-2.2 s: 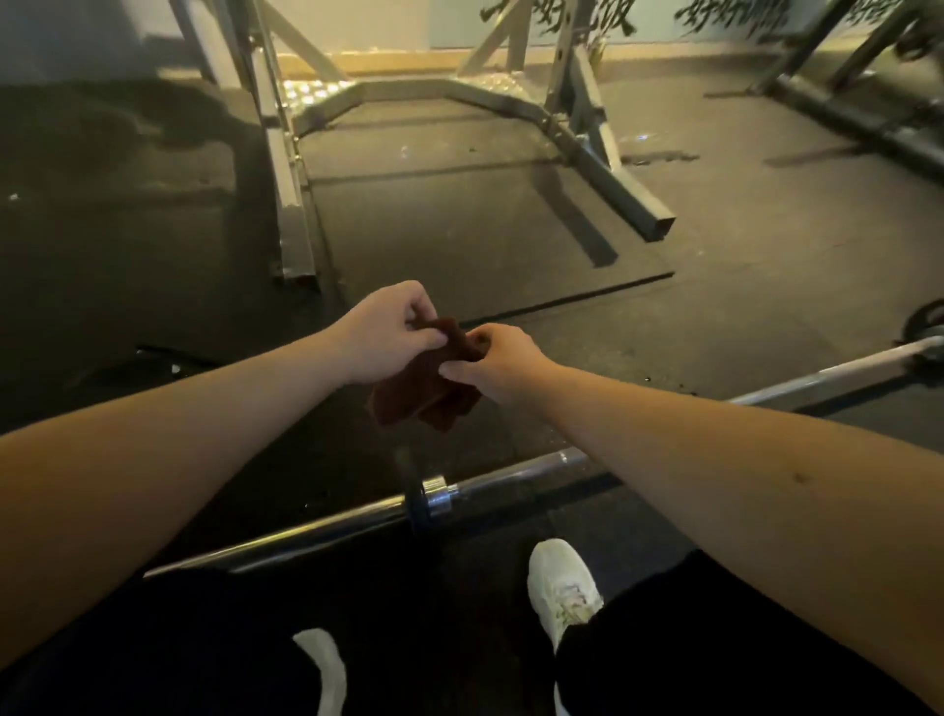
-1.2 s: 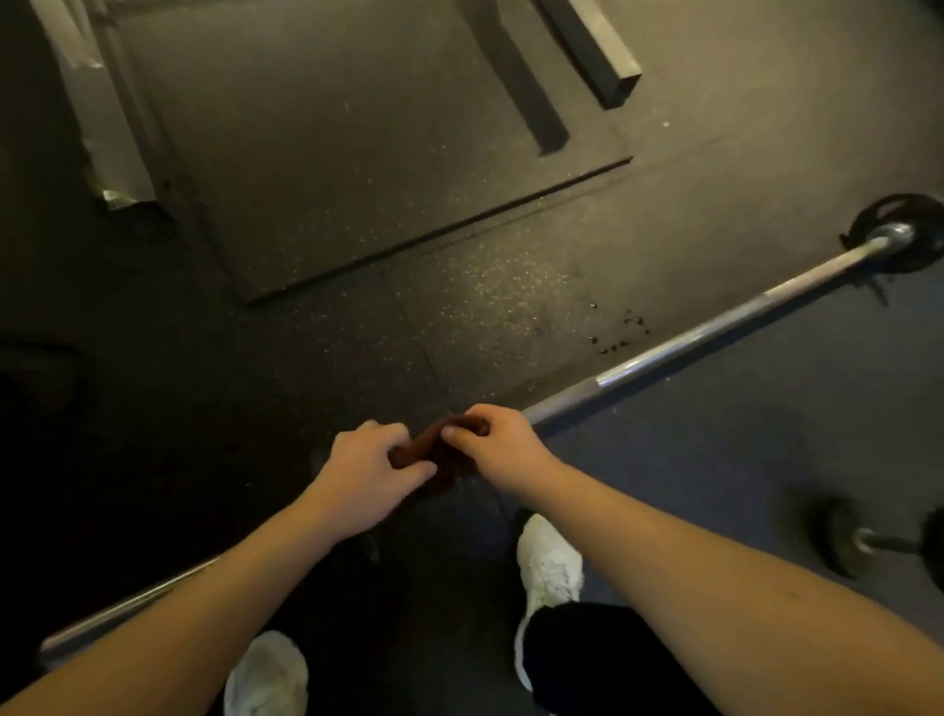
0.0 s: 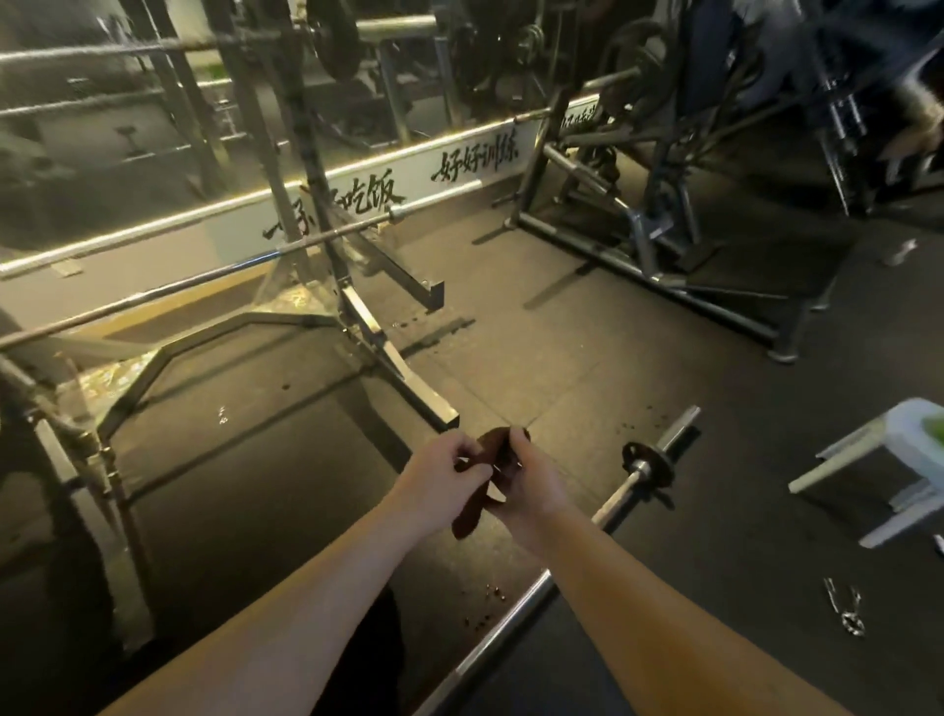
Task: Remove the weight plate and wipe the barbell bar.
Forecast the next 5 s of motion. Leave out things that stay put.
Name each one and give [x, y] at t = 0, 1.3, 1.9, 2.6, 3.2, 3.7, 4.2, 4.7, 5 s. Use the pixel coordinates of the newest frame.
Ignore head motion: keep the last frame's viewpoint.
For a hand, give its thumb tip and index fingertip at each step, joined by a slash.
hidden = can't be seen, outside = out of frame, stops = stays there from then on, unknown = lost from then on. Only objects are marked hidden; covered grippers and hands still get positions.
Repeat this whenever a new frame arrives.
reddish-brown cloth: [482, 475] [485, 195] [463, 175] [422, 193] [447, 186] [421, 195] [417, 199] [455, 179] [415, 201]
long steel barbell bar without plates: [243, 266] [243, 266] [243, 266] [344, 304] [361, 304] stops
left hand: [487, 471]/[483, 466] [480, 193]/[479, 192] [456, 171]/[455, 172] [403, 213]/[386, 205] [402, 209]/[389, 208] [402, 212]/[389, 208] [403, 212]/[389, 212] [397, 198]/[384, 204] [402, 211]/[389, 208]
right hand: [505, 446]/[487, 452] [485, 186]/[477, 193] [459, 166]/[456, 171] [417, 204]/[412, 201] [433, 191]/[432, 198] [410, 200]/[405, 201] [414, 205]/[408, 200] [445, 185]/[446, 192] [413, 212]/[405, 201]

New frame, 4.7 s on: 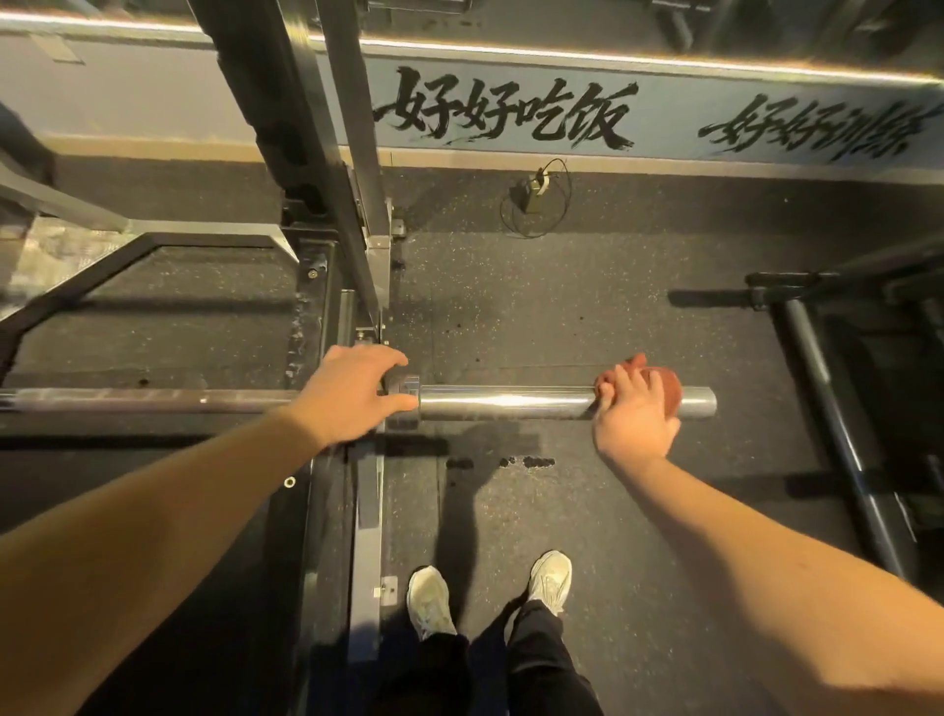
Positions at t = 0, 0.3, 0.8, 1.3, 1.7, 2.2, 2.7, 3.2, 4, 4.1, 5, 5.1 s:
reddish-brown cloth: [649, 384] [490, 395] [620, 381] [511, 382] [691, 393] [494, 390] [613, 396] [490, 390] [479, 371] [502, 365] [547, 351] [618, 350]
long steel barbell bar without plates: [354, 400] [356, 408] [355, 404] [361, 403] [362, 408] [370, 416] [353, 409] [362, 411] [364, 390] [369, 386] [379, 369] [379, 367]
left hand: [421, 400]/[407, 361] [418, 430]/[402, 391] [426, 434]/[406, 383] [424, 414]/[411, 373] [422, 410]/[414, 377] [422, 455]/[405, 391] [421, 427]/[409, 382] [423, 442]/[408, 388] [425, 372]/[415, 349] [431, 408]/[418, 359] [428, 390]/[412, 347] [427, 382]/[412, 339]
right hand: [609, 385]/[603, 388] [457, 430]/[466, 378] [579, 382]/[581, 392] [473, 391]/[481, 390] [654, 380]/[654, 389] [462, 401]/[466, 384] [573, 391]/[574, 379] [462, 409]/[464, 379] [445, 390]/[450, 362] [474, 379]/[476, 359] [515, 362]/[518, 346] [585, 356]/[584, 349]

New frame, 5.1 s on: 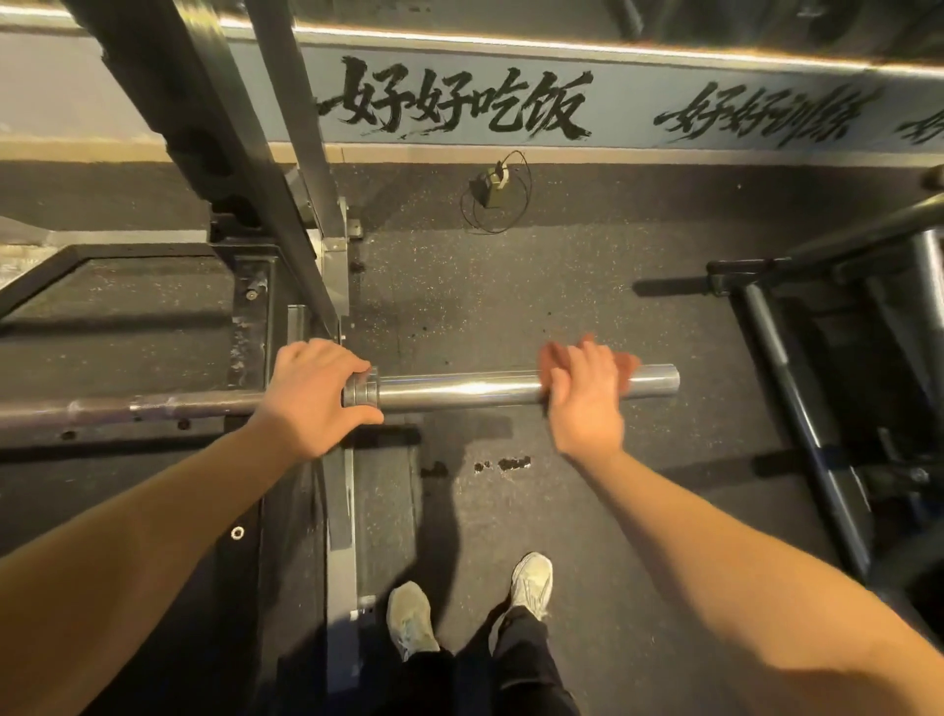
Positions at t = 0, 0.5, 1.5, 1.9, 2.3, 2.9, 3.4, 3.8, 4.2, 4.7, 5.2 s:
reddish-brown cloth: [587, 362] [440, 367] [362, 391] [362, 412] [358, 418] [349, 426] [369, 460] [345, 686] outside outside [95, 673]
long steel barbell bar without plates: [332, 397] [320, 391] [258, 413] [262, 427] [266, 441] [251, 458] [258, 441] [79, 425] [79, 425] [79, 425] [178, 443]
left hand: [386, 410]/[368, 363] [382, 388]/[370, 348] [350, 425]/[334, 408] [353, 441]/[332, 430] [351, 453]/[316, 432] [352, 475]/[306, 450] [304, 523]/[296, 464] [297, 667]/[311, 614] outside outside [61, 559]/[71, 546]
right hand: [554, 371]/[552, 361] [416, 386]/[416, 360] [355, 375]/[356, 389] [356, 394]/[354, 400] [346, 403]/[357, 419] [351, 416]/[360, 436] [356, 501]/[348, 490] [344, 670]/[327, 665] outside outside [105, 626]/[130, 622]

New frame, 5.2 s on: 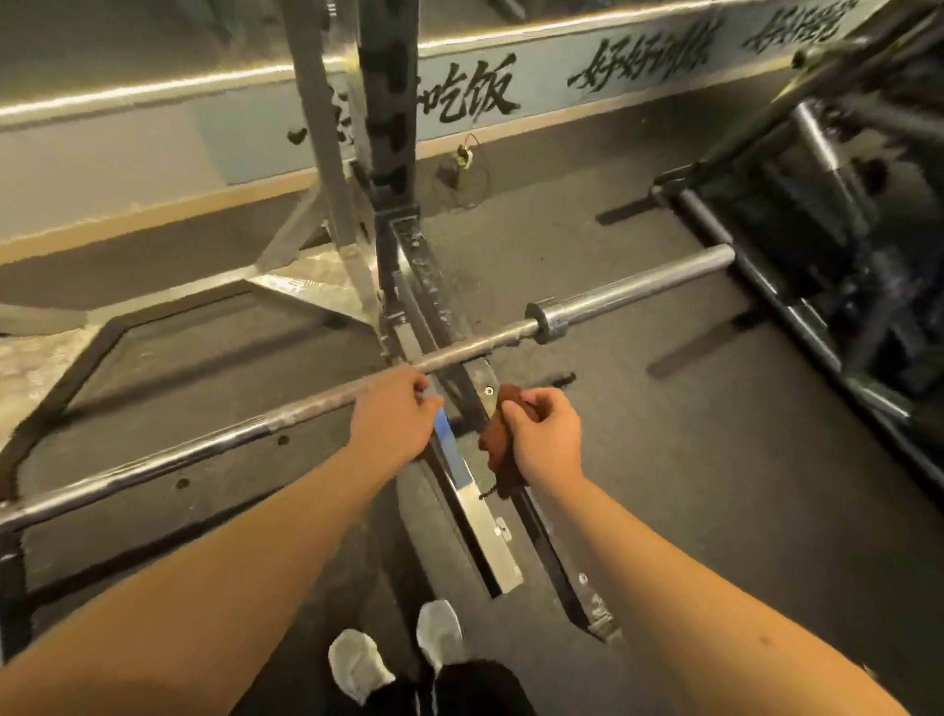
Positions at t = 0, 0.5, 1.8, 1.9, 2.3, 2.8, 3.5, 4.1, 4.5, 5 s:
reddish-brown cloth: [503, 435] [506, 342] [514, 349] [486, 357] [465, 370] [491, 350] [514, 336] [441, 374] [443, 387] [409, 401]
long steel barbell bar without plates: [376, 384] [398, 384] [414, 386] [412, 388] [415, 386] [411, 377] [417, 396] [391, 401] [388, 399] [385, 395]
left hand: [436, 395]/[429, 394] [443, 357]/[426, 350] [443, 356]/[427, 348] [443, 355]/[428, 348] [441, 352]/[427, 351] [431, 343]/[423, 358] [445, 358]/[429, 351] [392, 369]/[378, 357] [373, 373]/[368, 373] [373, 372]/[366, 372]
right hand: [498, 407]/[509, 401] [519, 326]/[523, 325] [522, 327]/[520, 330] [502, 335]/[504, 331] [480, 347]/[483, 349] [494, 327]/[499, 325] [513, 318]/[507, 318] [440, 362]/[441, 350] [446, 363]/[449, 351] [427, 371]/[430, 368]

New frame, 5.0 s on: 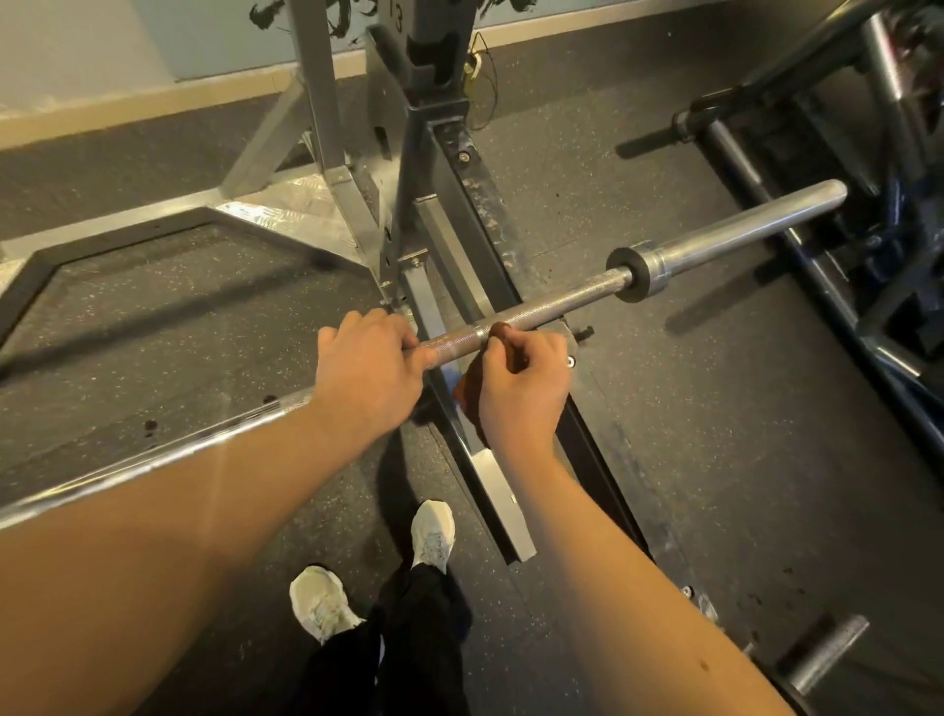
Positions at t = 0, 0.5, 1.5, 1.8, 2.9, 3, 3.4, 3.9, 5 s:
reddish-brown cloth: [478, 378] [523, 342] [499, 361] [496, 359] [497, 324] [526, 325] [496, 343] [493, 352] [511, 359]
right hand: [503, 338]/[506, 334] [519, 329]/[525, 326] [502, 336]/[505, 325] [495, 336]/[497, 321] [490, 303]/[478, 314] [506, 297]/[491, 306] [491, 314]/[477, 318] [496, 330]/[486, 311] [532, 325]/[530, 307]

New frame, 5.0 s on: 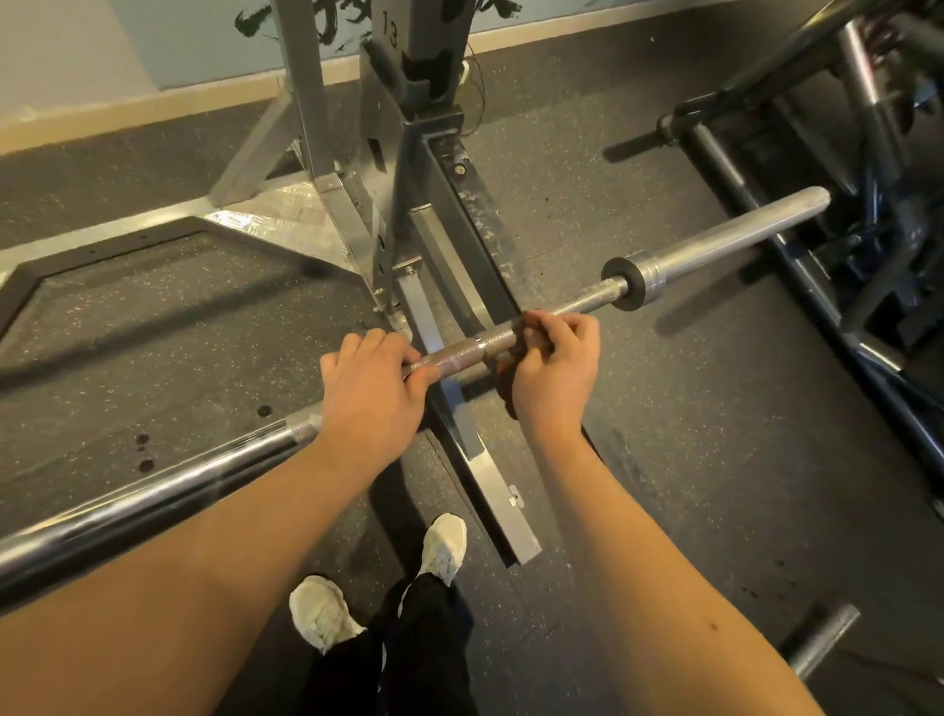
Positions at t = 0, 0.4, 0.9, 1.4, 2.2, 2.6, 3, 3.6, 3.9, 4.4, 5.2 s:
reddish-brown cloth: [512, 369] [515, 370] [506, 334] [466, 375] [383, 439] [389, 445] [406, 436] [476, 368] [455, 382] [489, 372] [480, 372]
long steel barbell bar without plates: [413, 375] [416, 372] [409, 375] [399, 382] [367, 394] [374, 391] [372, 392] [370, 394] [371, 393] [372, 393] [362, 396]
left hand: [427, 357]/[417, 351] [429, 355]/[417, 348] [431, 354]/[418, 354] [430, 349]/[418, 347] [364, 400]/[350, 389] [366, 398]/[351, 390] [368, 397]/[353, 392] [367, 399]/[353, 391] [368, 396]/[352, 392] [366, 392]/[354, 386] [366, 398]/[352, 394]
right hand: [532, 335]/[530, 318] [525, 343]/[520, 323] [516, 320]/[495, 312] [474, 349]/[459, 339] [418, 395]/[422, 380] [421, 381]/[425, 376] [419, 389]/[413, 375] [471, 345]/[463, 332] [430, 349]/[414, 351] [450, 334]/[432, 340] [439, 337]/[424, 335]

